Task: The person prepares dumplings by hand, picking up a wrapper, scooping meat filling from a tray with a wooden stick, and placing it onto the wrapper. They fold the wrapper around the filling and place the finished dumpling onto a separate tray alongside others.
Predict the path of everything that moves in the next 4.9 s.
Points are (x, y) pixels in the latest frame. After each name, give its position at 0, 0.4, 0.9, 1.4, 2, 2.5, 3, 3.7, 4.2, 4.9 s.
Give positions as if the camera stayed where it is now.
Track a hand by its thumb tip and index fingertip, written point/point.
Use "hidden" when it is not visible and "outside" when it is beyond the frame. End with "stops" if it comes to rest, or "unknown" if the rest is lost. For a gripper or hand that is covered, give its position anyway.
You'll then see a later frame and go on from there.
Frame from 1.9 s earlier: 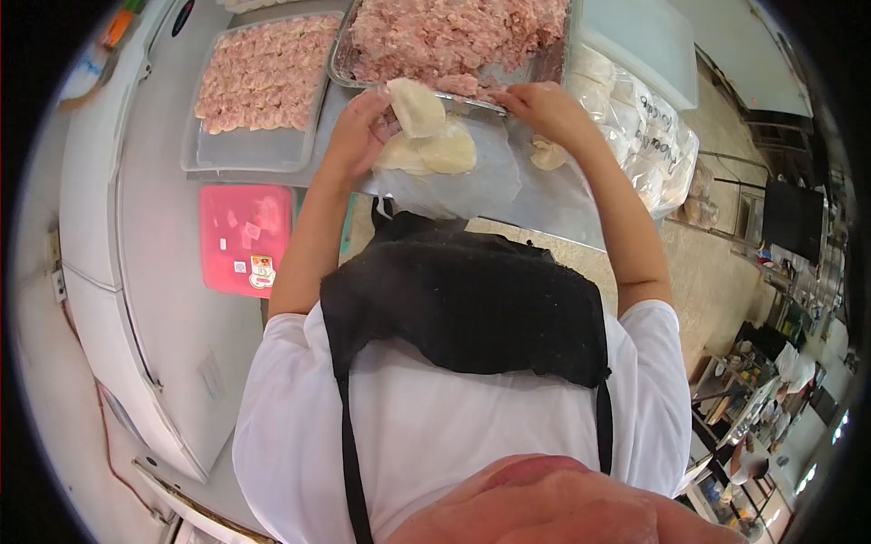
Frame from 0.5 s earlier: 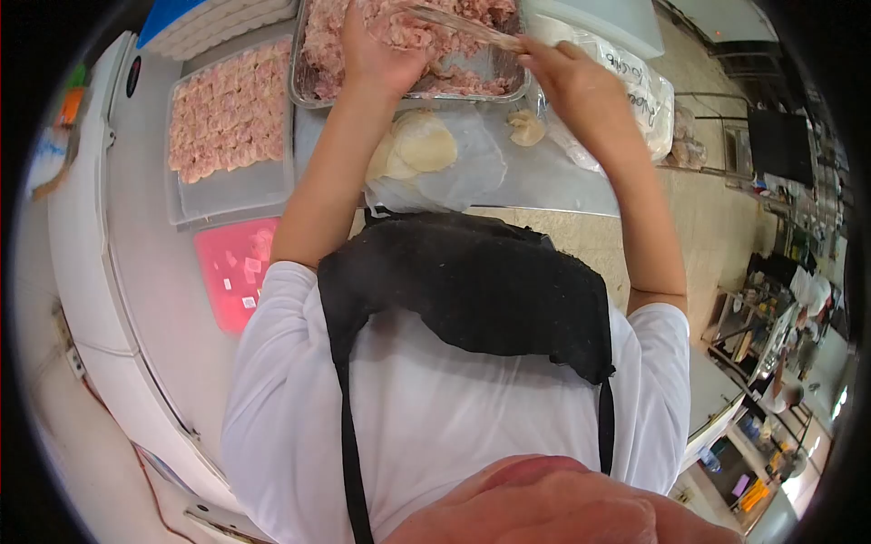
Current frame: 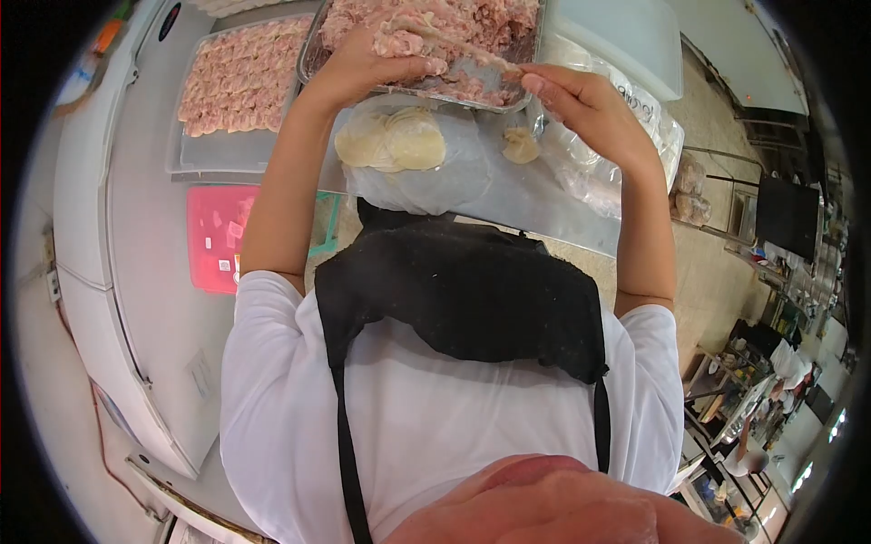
wooden spreading stick: (460, 46) (457, 25) (462, 47) (470, 34) (382, 67) (342, 86) (339, 86) (462, 93) (487, 85) (489, 43)
round dumpling wrapper: (401, 41) (399, 31) (414, 38) (396, 49) (192, 143) (182, 124) stops
round dumpling wrapper: hidden hidden hidden hidden hidden hidden hidden (405, 142) (418, 135) (455, 30)
left hand: (430, 58)/(425, 20) (432, 48)/(420, 33) (442, 62)/(441, 30) (418, 69)/(406, 28) (203, 148)/(193, 134) (189, 129)/(177, 111) (184, 138)/(171, 119) (402, 159)/(409, 141) (414, 129)/(415, 118) outside
right hand: (526, 83)/(519, 72) (517, 59)/(516, 39) (527, 85)/(519, 68) (538, 74)/(537, 50) (417, 110)/(426, 94) (361, 132)/(372, 115) (361, 135)/(368, 120) (490, 103)/(506, 105) (528, 87)/(533, 89) (494, 69)/(493, 68)

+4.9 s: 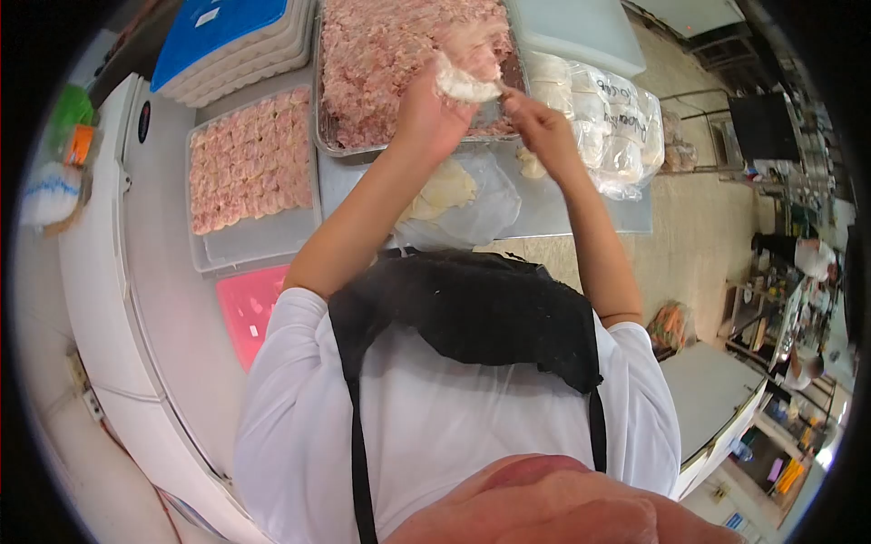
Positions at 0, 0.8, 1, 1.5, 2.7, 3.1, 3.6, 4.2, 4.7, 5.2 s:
wooden spreading stick: (495, 82) (511, 75) (516, 98) (503, 113) (477, 89) (475, 99) (499, 91) (483, 123) (427, 156) (449, 180)
round dumpling wrapper: (467, 78) (441, 75) (465, 67) (452, 95) (416, 84) (436, 97) (452, 102) (414, 136) (286, 219) (302, 211)
left hand: (425, 53)/(455, 47) (420, 50)/(437, 41) (471, 89)/(465, 43) (470, 111)/(470, 89) (440, 96)/(420, 65) (462, 116)/(442, 76) (474, 121)/(445, 84) (447, 157)/(421, 113) (294, 231)/(275, 208) (311, 216)/(287, 185)
right hand: (509, 105)/(503, 103) (554, 111)/(548, 109) (552, 113)/(539, 130) (535, 130)/(531, 116) (518, 101)/(518, 95) (524, 115)/(514, 102) (560, 110)/(545, 95) (554, 144)/(543, 124) (472, 203)/(473, 185) (483, 229)/(484, 211)

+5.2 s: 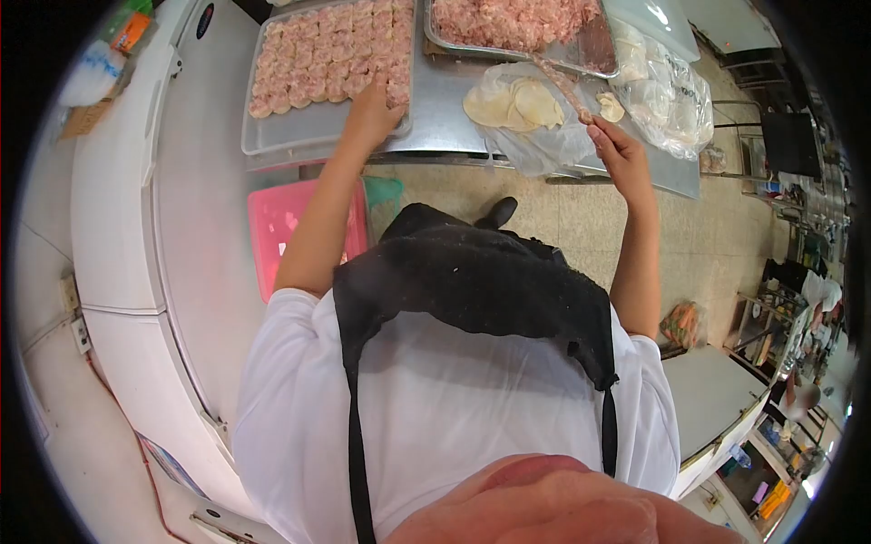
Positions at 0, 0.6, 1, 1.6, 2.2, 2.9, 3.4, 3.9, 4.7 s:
wooden spreading stick: (562, 86) (578, 57) (591, 37) (587, 61) (563, 58) (586, 19) (591, 8) (608, 21) (623, 38)
round dumpling wrapper: hidden hidden (551, 93) (554, 91) (515, 58) outside (538, 3) outside (572, 20)
left hand: (403, 103)/(384, 68) (371, 92)/(362, 62) (490, 56)/(481, 53) (542, 85)/(534, 82) (507, 52)/(492, 48) outside outside (571, 28)/outside (584, 42)/(569, 20)
right hand: (591, 132)/(587, 122) (610, 93)/(602, 94) (605, 39)/(606, 38) (610, 60)/(618, 61) (582, 64)/(592, 67) (602, 40)/(596, 39) (634, 44)/(627, 28) (646, 52)/(629, 57) (652, 63)/(643, 58)

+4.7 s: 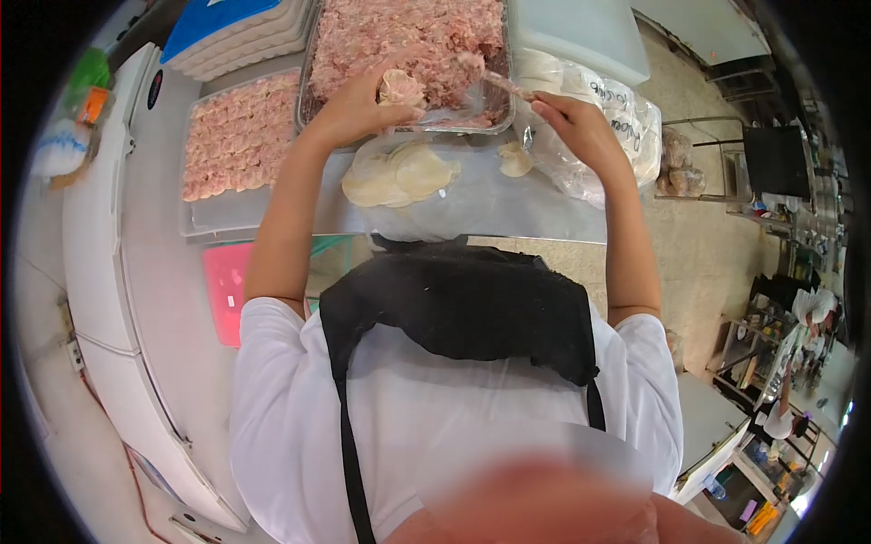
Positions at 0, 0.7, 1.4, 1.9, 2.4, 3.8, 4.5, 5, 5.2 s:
wooden spreading stick: (498, 82) (486, 83) (476, 87) (343, 136) (300, 157) (291, 217) (276, 215) (278, 217) (289, 220)
round dumpling wrapper: (400, 91) (416, 80) (394, 81) (291, 138) (245, 196) (282, 209) stops
left hand: (421, 113)/(414, 84) (440, 92)/(423, 72) (413, 98)/(392, 62) (313, 158)/(302, 113) (259, 217)/(251, 184) (269, 213)/(263, 176) (259, 209)/(260, 176) (245, 203)/(245, 177) (241, 209)/(249, 196)
right hand: (536, 108)/(532, 101) (526, 96)/(525, 84) (522, 101)/(520, 90) (398, 151)/(403, 124) (345, 193)/(355, 162) (322, 228)/(331, 214) (307, 224)/(313, 212) (306, 229)/(313, 215) (319, 226)/(328, 215)

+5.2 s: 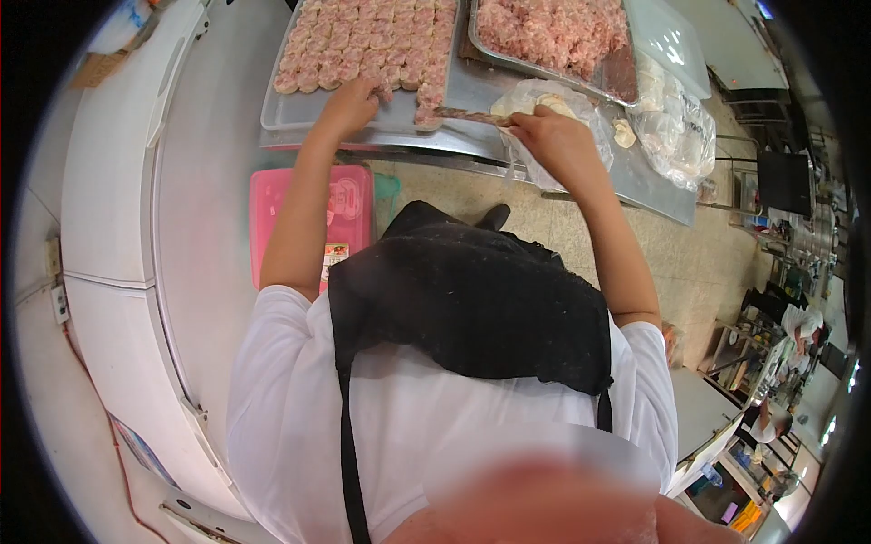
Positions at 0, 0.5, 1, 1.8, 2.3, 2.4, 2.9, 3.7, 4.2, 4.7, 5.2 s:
wooden spreading stick: (472, 117) (620, 86) (610, 82) (597, 78) (606, 88) (608, 87) (639, 56) (636, 62) (627, 59) (616, 80) (644, 47)
round dumpling wrapper: hidden (563, 123) (563, 123) (571, 110) (571, 106) (572, 102) (596, 80) (581, 65) (561, 33) (525, 21) (579, 20)
left hand: (373, 103)/(383, 94) (426, 74)/(425, 67) (581, 133)/(581, 120) (587, 102)/(573, 101) (595, 96)/(577, 91) (591, 88)/(576, 83) (601, 75)/(600, 66) (594, 46)/(593, 51) outside outside outside
right hand: (518, 130)/(520, 124) (648, 115)/(652, 120) (626, 75)/(628, 74) (608, 91)/(610, 89) (620, 95)/(623, 96) (629, 92)/(625, 99) (653, 68)/(639, 85) (652, 78)/(641, 90) (658, 80)/(653, 73) (644, 89)/(640, 101) (674, 82)/(671, 72)

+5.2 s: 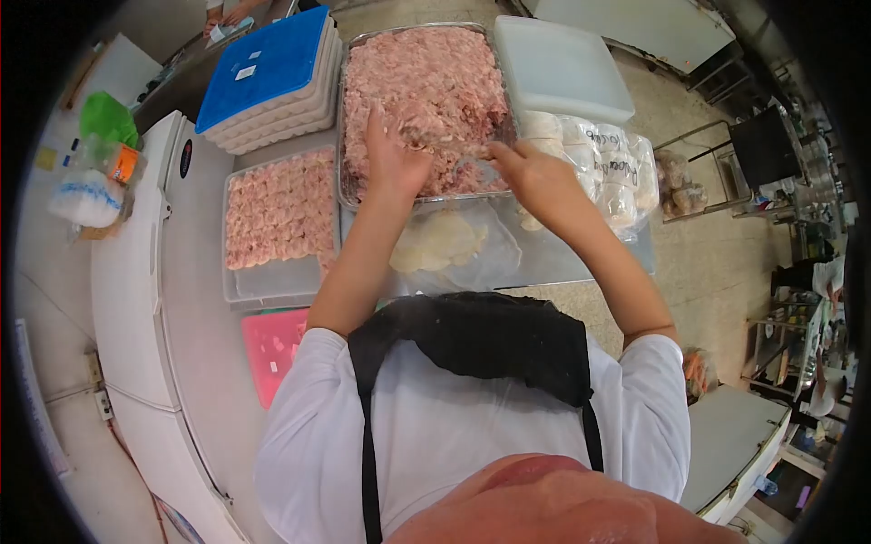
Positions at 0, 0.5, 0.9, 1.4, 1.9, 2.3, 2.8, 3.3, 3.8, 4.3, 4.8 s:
wooden spreading stick: (456, 147) (462, 143) (435, 150) (421, 165) (471, 127) (448, 167) (358, 210) (388, 197) (397, 204) (412, 181) (477, 163)
round dumpling wrapper: (412, 137) (411, 144) (396, 148) (390, 159) (400, 149) (399, 173) (321, 214) (301, 267) (307, 262) stops
left hand: (373, 106)/(413, 98) (425, 162)/(419, 113) (410, 161)/(401, 137) (406, 179)/(407, 144) (420, 172)/(404, 122) (421, 187)/(400, 149) (346, 227)/(325, 194) (306, 274)/(289, 247) (308, 273)/(289, 244) (295, 261)/(291, 248) (386, 227)/(385, 219)
right hand: (504, 168)/(505, 153) (521, 168)/(513, 162) (486, 162)/(481, 143) (469, 187)/(464, 172) (525, 147)/(519, 134) (507, 178)/(498, 159) (420, 217)/(417, 197) (422, 228)/(427, 218) (431, 235)/(434, 225) (449, 203)/(452, 210) (505, 165)/(508, 162)

